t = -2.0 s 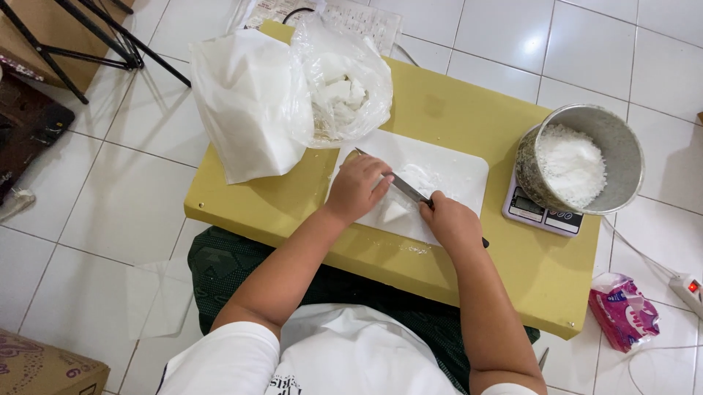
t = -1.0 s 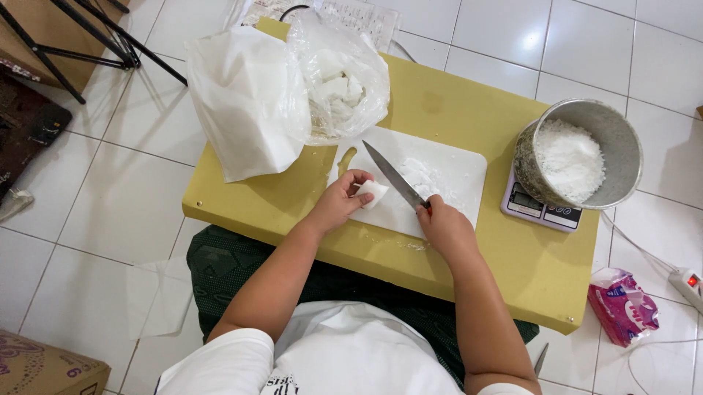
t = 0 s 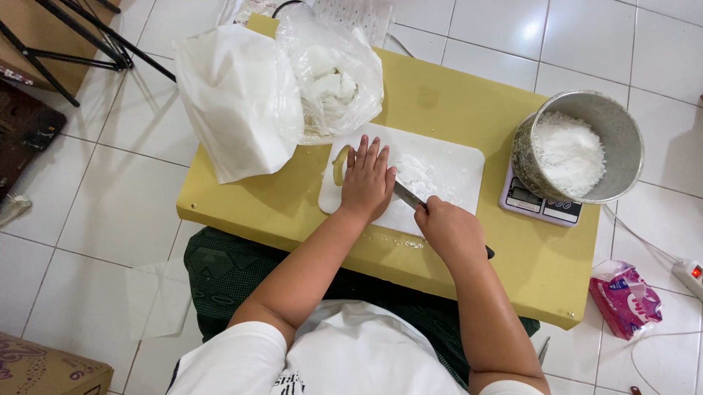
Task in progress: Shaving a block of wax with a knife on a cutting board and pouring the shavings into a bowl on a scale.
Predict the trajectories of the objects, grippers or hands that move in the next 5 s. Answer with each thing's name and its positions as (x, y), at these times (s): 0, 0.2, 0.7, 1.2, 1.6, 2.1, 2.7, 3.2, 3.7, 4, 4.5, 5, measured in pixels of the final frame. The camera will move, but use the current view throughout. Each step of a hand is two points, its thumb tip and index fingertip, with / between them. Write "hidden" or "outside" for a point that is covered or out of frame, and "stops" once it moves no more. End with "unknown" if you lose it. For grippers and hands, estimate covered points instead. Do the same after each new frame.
black-handled kitchen knife: (415, 202) (413, 202) (407, 200) (405, 199) (407, 197) (413, 198) (408, 200) (404, 199) stops
left hand: (395, 168)/(387, 149) (391, 166)/(384, 151) (384, 166)/(376, 151) (383, 167)/(373, 149) (394, 163)/(383, 142) (393, 160)/(386, 139) (385, 162)/(383, 144) (383, 164)/(376, 145) (380, 166)/(372, 147) (387, 162)/(378, 142) (387, 157)/(380, 136) (383, 161)/(378, 142)
right hand: (418, 210)/(433, 223) (420, 210)/(430, 220) (415, 212)/(426, 220) (413, 217)/(418, 221) (408, 206)/(422, 216) (414, 208)/(428, 219) (411, 212)/(424, 220) (407, 208)/(419, 218) (406, 210)/(415, 216) (403, 206)/(417, 216) (409, 211)/(421, 219) (408, 215)/(417, 220)

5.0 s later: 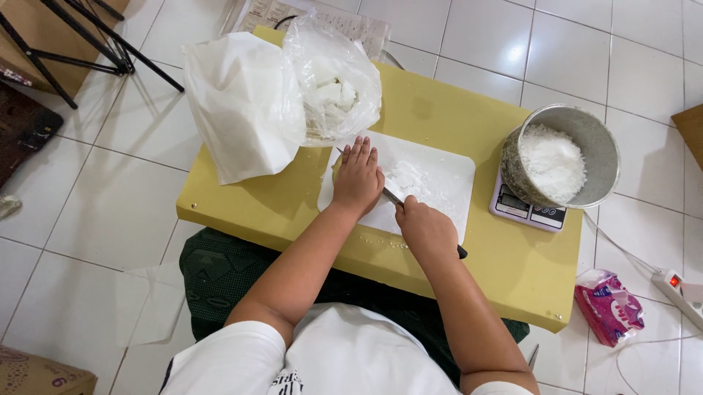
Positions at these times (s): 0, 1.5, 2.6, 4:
left hand: (379, 167)/(375, 150) (386, 164)/(370, 151) (379, 175)/(375, 162) (383, 182)/(382, 168)
right hand: (405, 218)/(413, 223) (416, 201)/(428, 203) (402, 211)/(413, 212) (400, 217)/(414, 219)

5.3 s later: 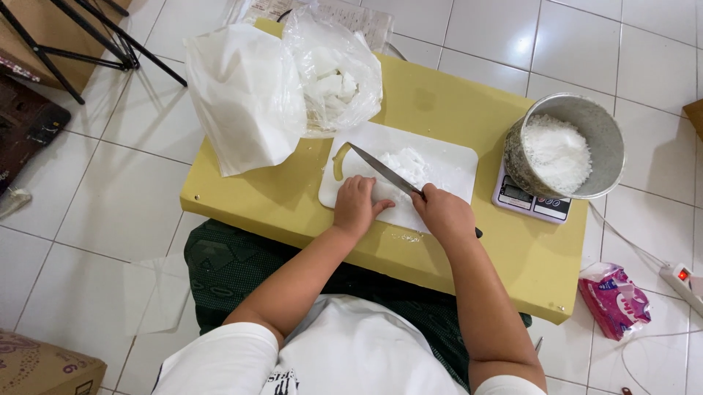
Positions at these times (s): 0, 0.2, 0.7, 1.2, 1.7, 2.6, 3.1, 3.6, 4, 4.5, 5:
black-handled kitchen knife: (411, 190) (413, 189) (408, 192) (403, 199) (409, 195) (414, 193) (404, 197) stops
left hand: (392, 202)/(373, 183) (393, 198)/(371, 180) (392, 157)/(388, 150) (387, 163)/(386, 150) (396, 228)/(387, 200) (388, 209)/(383, 188) (387, 165)/(386, 153) (384, 167)/(384, 153) stops
right hand: (414, 199)/(428, 207) (417, 198)/(430, 208) (419, 206)/(428, 211) (404, 206)/(420, 213) (414, 205)/(428, 215) (417, 202)/(432, 212) (419, 209)/(429, 209) (413, 210)/(424, 210) (410, 206)/(424, 209) (416, 214)/(425, 212) (420, 220)/(421, 214)

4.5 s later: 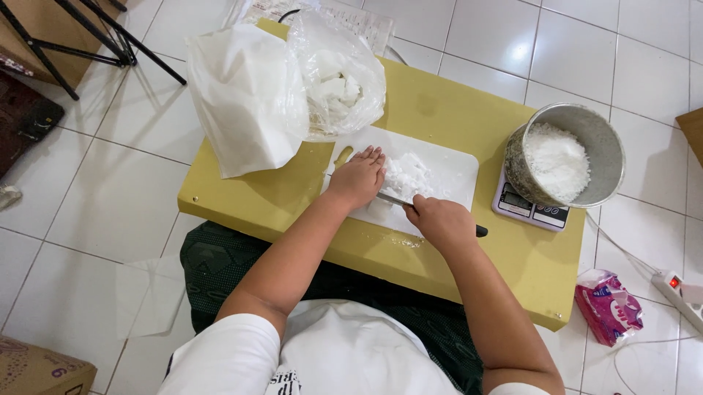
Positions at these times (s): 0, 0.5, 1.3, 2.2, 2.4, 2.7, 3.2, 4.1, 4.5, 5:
black-handled kitchen knife: (403, 203) (401, 204) (401, 204) (397, 205) (397, 205) (397, 206) (397, 206) (413, 188) stops
white wax chunk: (380, 208) (380, 208) (380, 208) (380, 208) (380, 208) (380, 208) (380, 208) (394, 194) stops
left hand: (382, 170)/(383, 157) (381, 171)/(381, 157) (383, 169)/(384, 155) (381, 170)/(382, 156) (381, 169)/(382, 155) (381, 170)/(382, 156) (383, 168)/(384, 153) (398, 207)/(392, 188) (392, 157)/(389, 150) (382, 163)/(384, 156)
right hand: (416, 218)/(425, 216) (420, 224)/(421, 219) (408, 213)/(423, 219) (406, 219)/(419, 223) (404, 216)/(418, 221) (402, 216)/(417, 223) (403, 213)/(417, 222) (415, 196)/(429, 204) (422, 197)/(437, 204) (423, 198)/(433, 199)

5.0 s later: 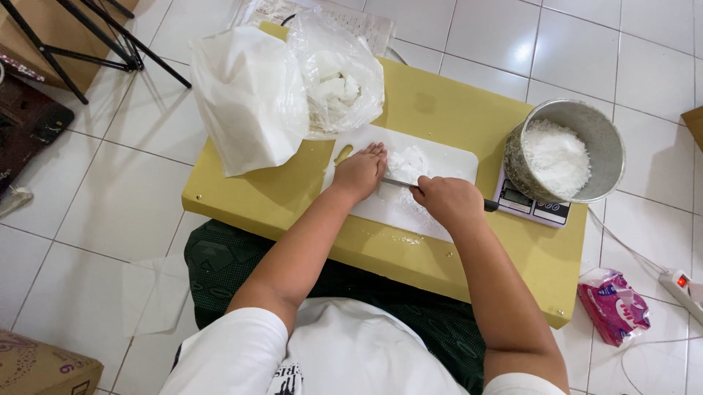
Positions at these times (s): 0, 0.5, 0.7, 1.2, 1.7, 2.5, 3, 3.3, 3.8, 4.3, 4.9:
right hand: (423, 195)/(432, 196) (415, 196)/(430, 199) (414, 196)/(426, 198) (414, 194)/(426, 198) (422, 189)/(429, 194) (419, 200)/(424, 199) (413, 199)/(423, 200) (412, 201)/(423, 201) (410, 202)/(424, 201) (408, 201)/(421, 201) (418, 197)/(427, 199)

